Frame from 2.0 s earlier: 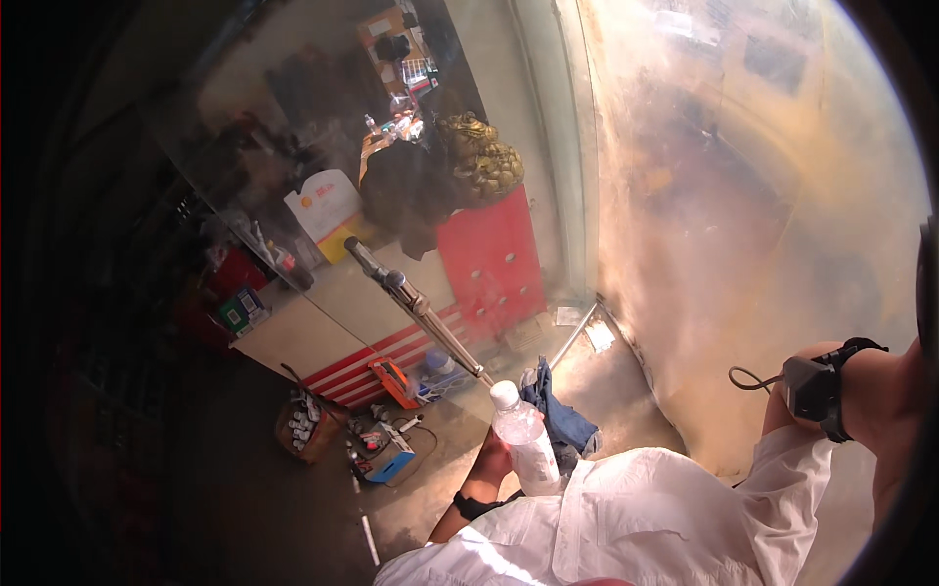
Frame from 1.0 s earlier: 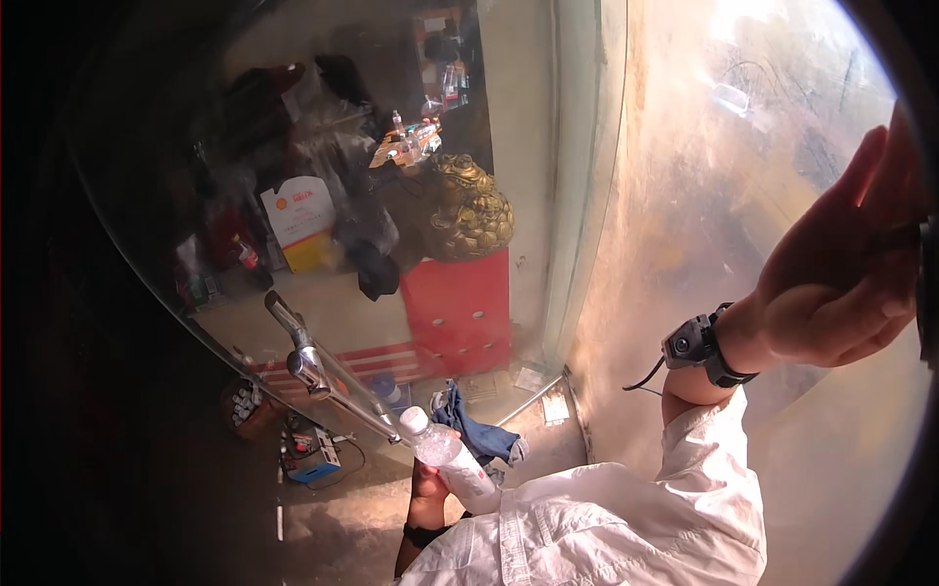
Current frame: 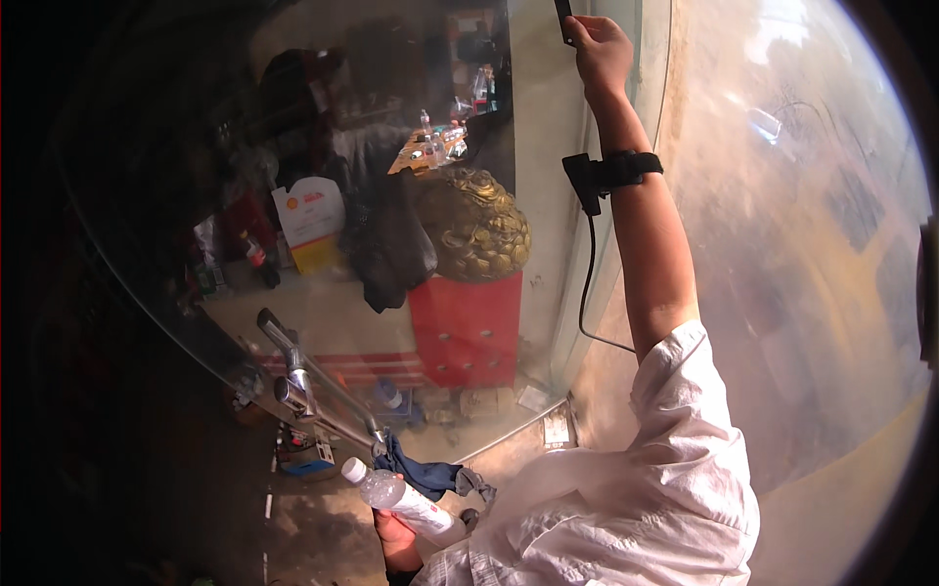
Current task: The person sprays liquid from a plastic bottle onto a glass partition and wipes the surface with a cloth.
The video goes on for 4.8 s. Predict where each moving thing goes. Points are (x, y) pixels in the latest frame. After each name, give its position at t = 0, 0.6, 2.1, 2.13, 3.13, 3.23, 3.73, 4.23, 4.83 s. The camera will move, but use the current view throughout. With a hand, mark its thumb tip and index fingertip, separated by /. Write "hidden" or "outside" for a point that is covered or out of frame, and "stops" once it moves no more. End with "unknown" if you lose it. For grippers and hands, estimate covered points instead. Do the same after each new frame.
clear plastic bottle with white cap: (406, 504) (406, 489) (437, 480) (436, 480) (434, 478) (447, 480) (441, 466) (443, 463) (465, 457)
dark scraper blade: (565, 21) (531, 11) (558, 30) (556, 31) (512, 31) (513, 33) (521, 28) (531, 45) (532, 43)
blue denim rag: (425, 475) (424, 461) (461, 455) (460, 455) (456, 450) (467, 452) (463, 440) (468, 439) (486, 433)
left hand: (381, 514)/(386, 478) (380, 499)/(386, 463) (413, 488)/(417, 452) (412, 489)/(416, 452) (409, 482)/(415, 448) (419, 488)/(423, 453) (417, 473)/(422, 438) (420, 467)/(428, 435) (442, 459)/(455, 430)
right hand: (564, 18)/(570, 22) (545, 8)/(551, 15) (555, 23)/(562, 27) (556, 26)/(563, 31) (520, 14)/(523, 32) (521, 14)/(526, 30) (526, 8)/(531, 25) (536, 25)/(541, 39) (532, 33)/(537, 45)

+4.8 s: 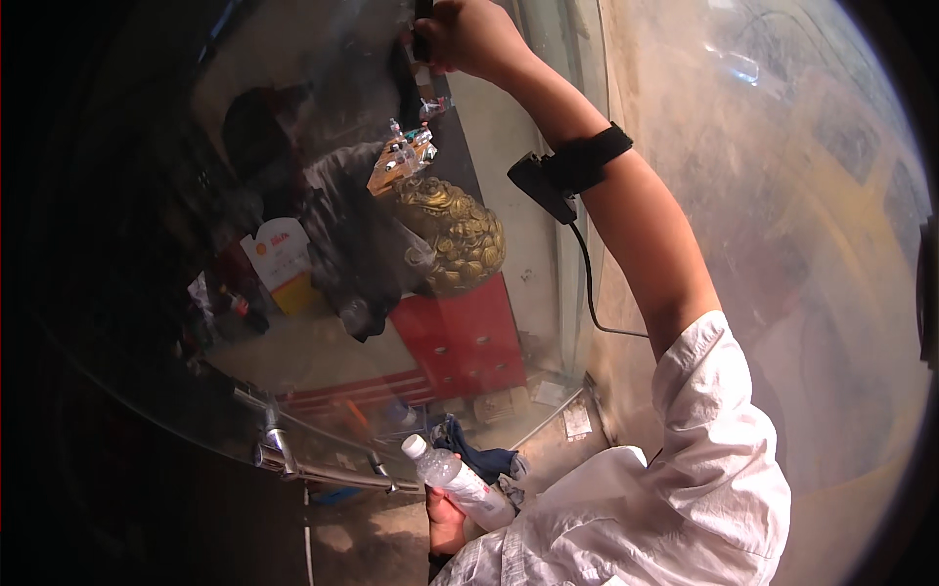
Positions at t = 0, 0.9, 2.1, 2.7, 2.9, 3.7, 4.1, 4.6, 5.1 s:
clear plastic bottle with white cap: (459, 482) (457, 452) (439, 395) (489, 362) (506, 217) outside outside outside outside
dark scraper blade: (423, 32) (479, 268) hidden hidden hidden hidden hidden hidden hidden
blue denim rag: (478, 456) (483, 417) (454, 366) (480, 413) (470, 412) (454, 444) (448, 450) (465, 452) (459, 456)
left hand: (433, 488)/(448, 454) (433, 469)/(440, 417) (408, 405)/(403, 377) (446, 421)/(431, 380) (439, 418)/(442, 385) (419, 454)/(424, 424) (412, 457)/(419, 426) (428, 459)/(435, 428) (422, 463)/(429, 430)
right hand: (418, 21)/(431, 32) (478, 277)/(485, 278) (490, 431)/(500, 389) (525, 353)/(511, 322) (515, 211)/(517, 176) unknown

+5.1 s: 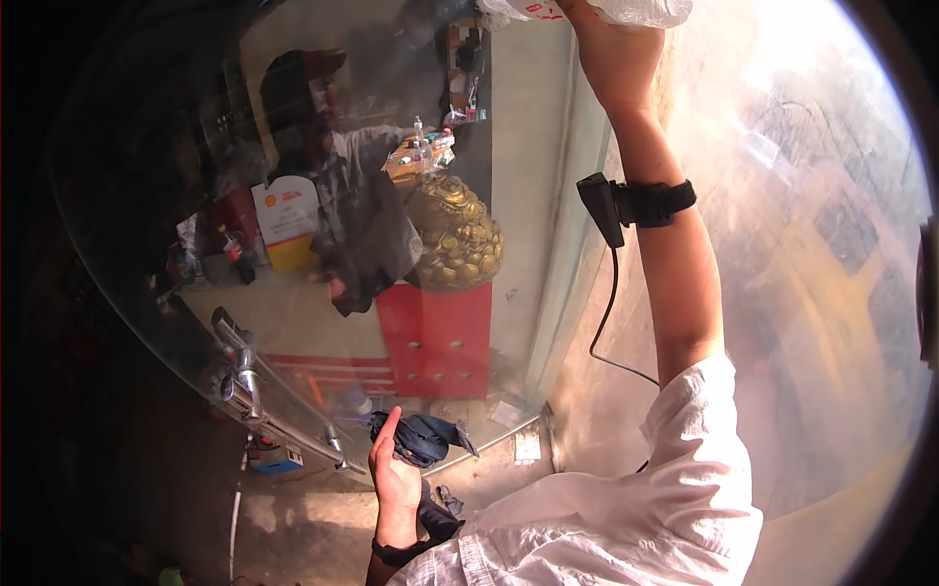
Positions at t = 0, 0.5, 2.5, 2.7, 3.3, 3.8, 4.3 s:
clear plastic bottle with white cap: (602, 9) (612, 175) (393, 454) (387, 457) (393, 453) (399, 455) (402, 455)
dark scraper blade: hidden hidden (558, 117) (544, 38) (518, 27) (508, 31) (440, 11)
blue denim rag: (424, 438) (434, 430) (416, 422) (411, 422) (416, 423) (425, 426) (427, 428)
left hand: (387, 437)/(398, 408) (406, 432)/(410, 399) (373, 462)/(376, 398) (368, 467)/(367, 404) (373, 461)/(375, 404) (379, 463)/(382, 407) (383, 460)/(386, 406)
right hand: outside (622, 186)/(617, 170) (547, 131)/(543, 137) (533, 48)/(539, 58) (516, 25)/(519, 22) (506, 39)/(506, 30) (456, 29)/(456, 28)

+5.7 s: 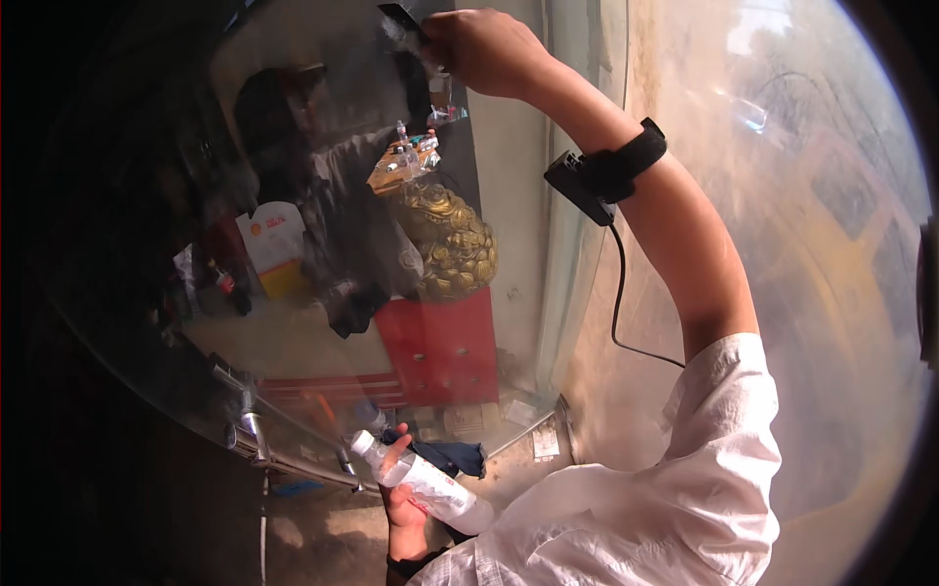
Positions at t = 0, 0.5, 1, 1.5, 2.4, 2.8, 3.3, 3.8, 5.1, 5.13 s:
dark scraper blade: (403, 22) outside (375, 13) (506, 21) (503, 83) (451, 141) (462, 118) (447, 100) (393, 426) (393, 424)
right hand: (437, 45)/(441, 41) outside (425, 22)/(428, 16) (503, 8)/(511, 15) (503, 101)/(515, 108) (465, 159)/(476, 155) (473, 142)/(479, 143) (455, 125)/(465, 127) (419, 438)/(431, 436) (418, 435)/(430, 433)

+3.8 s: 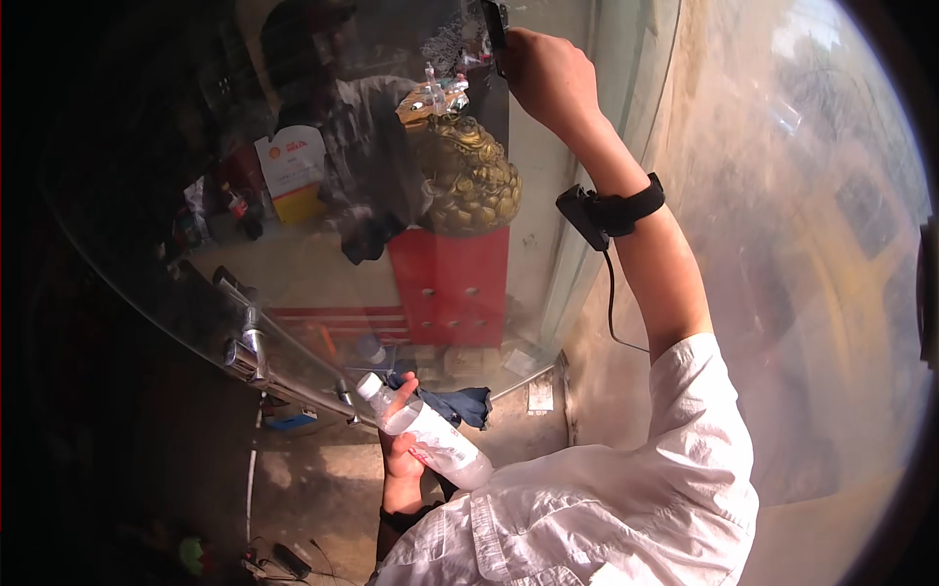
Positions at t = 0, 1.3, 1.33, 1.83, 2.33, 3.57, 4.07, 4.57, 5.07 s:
clear plastic bottle with white cap: (428, 434) (423, 425) (423, 421) (412, 414) (382, 402) (358, 420) (349, 434) (352, 451) (348, 453)
dark scraper blade: (494, 29) (399, 354) (399, 351) (389, 344) (355, 335) (328, 352) (317, 372) (324, 393) (319, 395)
blue denim rag: (456, 404) (462, 404) (460, 402) (426, 381) (402, 368) (375, 385) (361, 399) (365, 421) (359, 422)
dark frayed denim rag: hidden hidden hidden (458, 378) (497, 290) (400, 148) (439, 79) (457, 56) (490, 47)
left hand: (412, 437)/(415, 380) (416, 436)/(415, 358) (415, 436)/(414, 356) (388, 424)/(398, 344) (347, 413)/(357, 336) (311, 438)/(313, 354) (313, 450)/(307, 371) (321, 464)/(318, 388) (323, 463)/(315, 392)
right hand: (500, 53)/(509, 57) (426, 368)/(437, 367) (425, 365)/(437, 364) (454, 382)/(452, 364) (541, 265)/(518, 254) (416, 200)/(369, 141) (402, 131)/(426, 50) (410, 90)/(469, 11) (469, 53)/outside

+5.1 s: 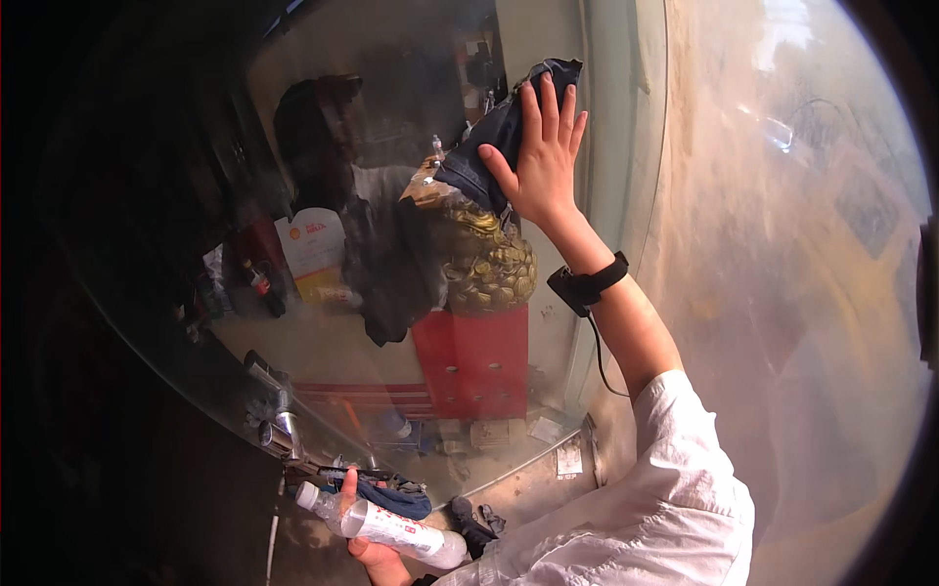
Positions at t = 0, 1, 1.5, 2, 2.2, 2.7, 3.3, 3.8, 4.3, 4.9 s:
clear plastic bottle with white cap: (384, 526) (395, 508) (399, 508) (403, 507) (401, 507) (402, 510) (398, 519) stops
dark scraper blade: (355, 473) (360, 453) (367, 455) (371, 452) (366, 454) (369, 457) (354, 471) stops
blue denim rag: (395, 498) (406, 476) (412, 478) (416, 477) (414, 478) (414, 482) (407, 490) stops
dark frayed denim rag: (502, 139) (448, 161) (419, 175) (403, 165) (429, 260) (336, 260) (336, 210) (364, 279) (391, 285) (358, 247)
left hand: (361, 535)/(350, 469) (374, 520)/(361, 452) (377, 518)/(363, 455) (383, 520)/(370, 453) (384, 517)/(370, 451) (382, 521)/(371, 458) (377, 532)/(353, 469) (381, 536)/(354, 476) stops

